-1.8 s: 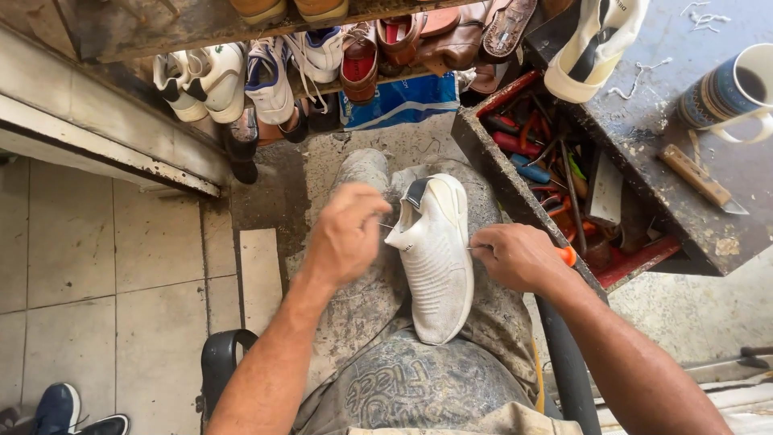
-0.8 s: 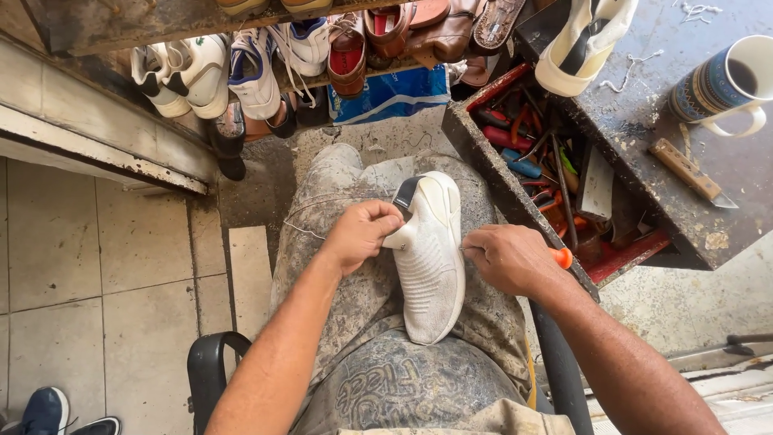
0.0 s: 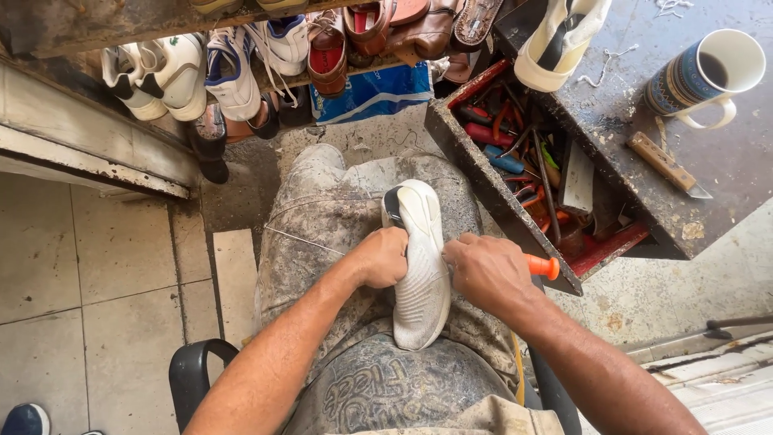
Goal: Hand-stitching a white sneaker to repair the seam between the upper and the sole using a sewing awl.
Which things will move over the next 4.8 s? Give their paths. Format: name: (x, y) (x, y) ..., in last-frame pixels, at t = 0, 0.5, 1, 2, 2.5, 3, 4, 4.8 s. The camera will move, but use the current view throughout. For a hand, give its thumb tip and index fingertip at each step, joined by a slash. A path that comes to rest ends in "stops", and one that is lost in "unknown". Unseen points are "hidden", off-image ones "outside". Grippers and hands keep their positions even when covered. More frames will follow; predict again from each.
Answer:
orange-handled sewing awl: (522, 263) (492, 248) (551, 228) (454, 335) stops
left hand: (402, 262)/(410, 264) (400, 263)/(409, 264) (417, 252)/(418, 250) (411, 247)/(414, 244) (413, 245)/(415, 243) (413, 247)/(414, 240) (412, 251)/(417, 244) (406, 253)/(405, 251)
right hand: (458, 258)/(457, 269) (441, 268)/(449, 261) (441, 264)/(492, 250) (472, 246)/(466, 228) (462, 236)/(465, 230) (452, 242)/(458, 233) (442, 286)/(454, 264) (471, 271)/(481, 273)

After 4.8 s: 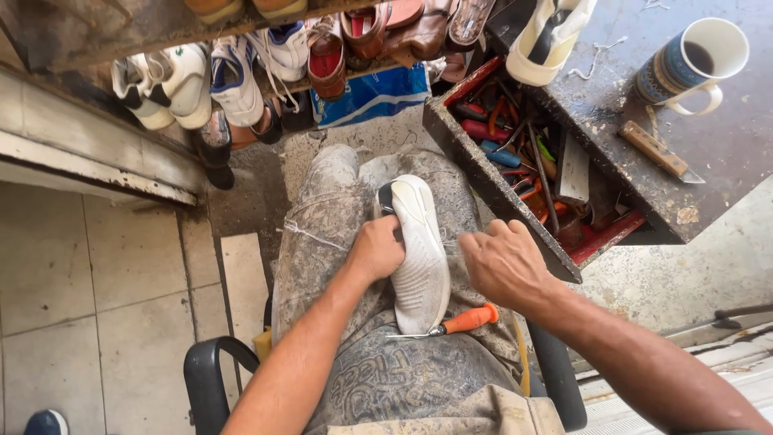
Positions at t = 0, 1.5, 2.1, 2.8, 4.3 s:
left hand: (406, 243)/(406, 242) (376, 249)/(372, 243) (376, 248)/(372, 243) (440, 233)/(437, 241) (415, 196)/(412, 183)
right hand: (469, 257)/(479, 259) (451, 233)/(450, 235) (457, 233)/(455, 227) (453, 236)/(452, 198) (446, 232)/(449, 233)

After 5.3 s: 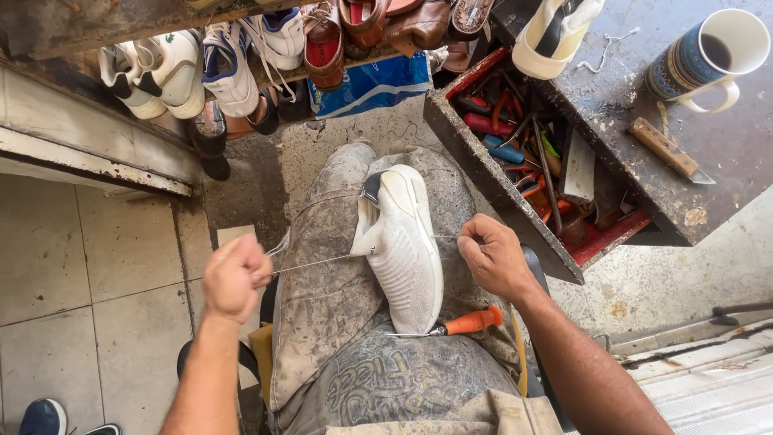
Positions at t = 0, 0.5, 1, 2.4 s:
white stitching thread: (308, 263) (305, 270) (299, 277) (324, 230)
left hand: (251, 241)/(247, 270) (242, 249)/(242, 275) (234, 262)/(234, 290) (417, 236)/(400, 192)
right hand: (464, 240)/(466, 248) (451, 230)/(456, 231) (437, 244)/(439, 250) (577, 210)/(583, 214)

